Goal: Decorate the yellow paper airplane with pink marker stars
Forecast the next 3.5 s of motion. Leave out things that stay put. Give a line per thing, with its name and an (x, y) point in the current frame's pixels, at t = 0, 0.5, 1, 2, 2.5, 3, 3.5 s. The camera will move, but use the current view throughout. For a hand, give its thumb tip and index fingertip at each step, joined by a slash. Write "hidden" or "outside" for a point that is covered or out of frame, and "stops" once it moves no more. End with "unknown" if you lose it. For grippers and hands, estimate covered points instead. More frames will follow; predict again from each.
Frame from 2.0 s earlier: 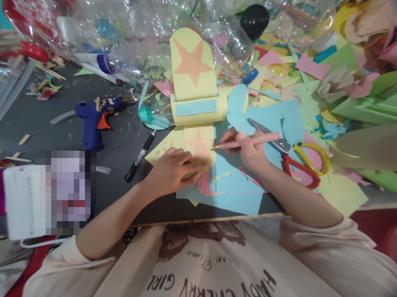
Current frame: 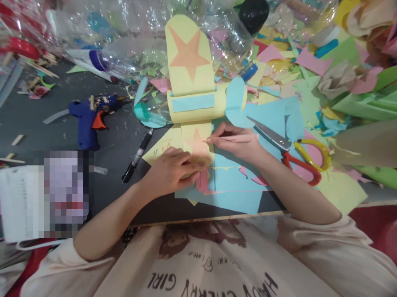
right hand: (205, 141)/(214, 146) (208, 141)/(218, 147) (208, 143)/(219, 147) (210, 141)/(219, 145) (210, 141)/(222, 144) stops

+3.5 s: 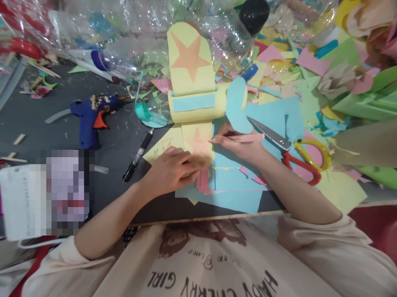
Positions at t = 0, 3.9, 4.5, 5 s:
yellow paper and bottle airplane: (196, 104) (207, 100) (190, 89) (196, 103)
pink marker: (238, 139) hidden (229, 141) (214, 157)
left hand: (199, 171)/(203, 167) (196, 170)/(200, 167) (197, 173)/(183, 131) (194, 170)/(169, 126)

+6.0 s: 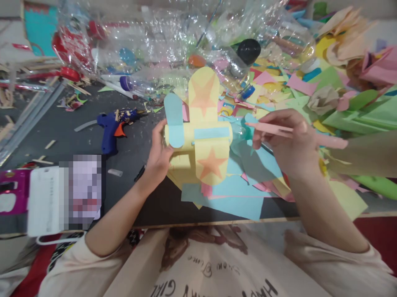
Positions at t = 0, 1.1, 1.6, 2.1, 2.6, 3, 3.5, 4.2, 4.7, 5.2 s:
pink marker: (295, 134) (234, 140) (234, 141) (238, 137) stops
left hand: (177, 145)/(170, 120) (185, 154)/(179, 127) stops
right hand: (294, 124)/(264, 122) (205, 139)/(216, 148) (206, 143)/(221, 151) (207, 137)/(223, 145) (206, 136)/(217, 147) (205, 142)/(218, 148) (207, 139)/(222, 145) (206, 140)/(221, 148) (204, 137)/(218, 146) (205, 143)/(223, 149)

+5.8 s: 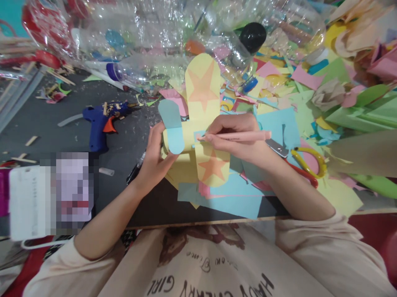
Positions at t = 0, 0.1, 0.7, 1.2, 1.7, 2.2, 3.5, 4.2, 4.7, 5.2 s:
pink marker: (236, 136) (241, 133) (244, 137) (241, 138) (242, 139) (243, 132) (243, 135) (250, 131) stops
left hand: (182, 152)/(174, 124) (181, 152)/(174, 123) (180, 151)/(174, 123) (179, 152)/(174, 123) (180, 152)/(174, 123) (180, 150)/(174, 123) (179, 150)/(174, 123) (176, 147)/(170, 122) stops
right hand: (202, 137)/(217, 145) (205, 134)/(219, 141) (208, 137)/(221, 143) (208, 137)/(219, 143) (211, 142)/(220, 148) (210, 134)/(221, 139) (211, 139)/(223, 144) (213, 130)/(223, 137) (214, 134)/(224, 142) (213, 137)/(230, 143)

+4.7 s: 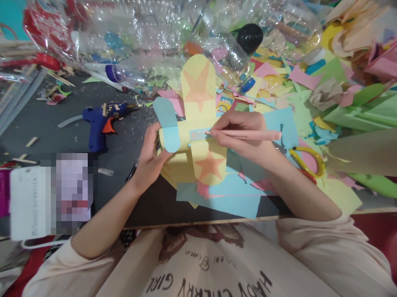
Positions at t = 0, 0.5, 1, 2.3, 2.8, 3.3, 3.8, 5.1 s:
pink marker: (244, 134) (246, 134) (245, 132) (261, 121) (251, 132) (248, 134) (251, 132) (252, 133)
right hand: (211, 134)/(221, 142) (210, 137)/(227, 143) (212, 130)/(222, 138) (219, 122)/(229, 128) (213, 130)/(224, 139) (211, 134)/(225, 142) (214, 136)/(230, 142) (215, 136)/(232, 143)

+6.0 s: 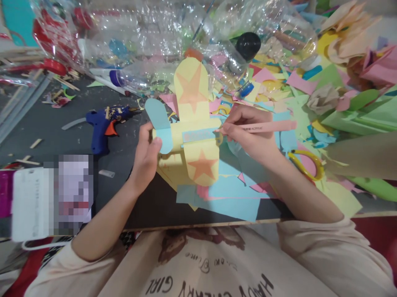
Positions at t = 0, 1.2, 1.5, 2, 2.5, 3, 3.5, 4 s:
yellow paper and bottle airplane: hidden (196, 133) (196, 133) (196, 133) (196, 133) (196, 133) (196, 132) (202, 139)
pink marker: (257, 128) (254, 130) (254, 128) (255, 129) (256, 130) (257, 121) (260, 119) (256, 134)
right hand: (220, 124)/(231, 135) (217, 134)/(231, 141) (217, 127)/(230, 136) (222, 129)/(236, 138) (218, 134)/(235, 143) (219, 119)/(231, 131) (224, 111)/(229, 127) (219, 131)/(227, 137)

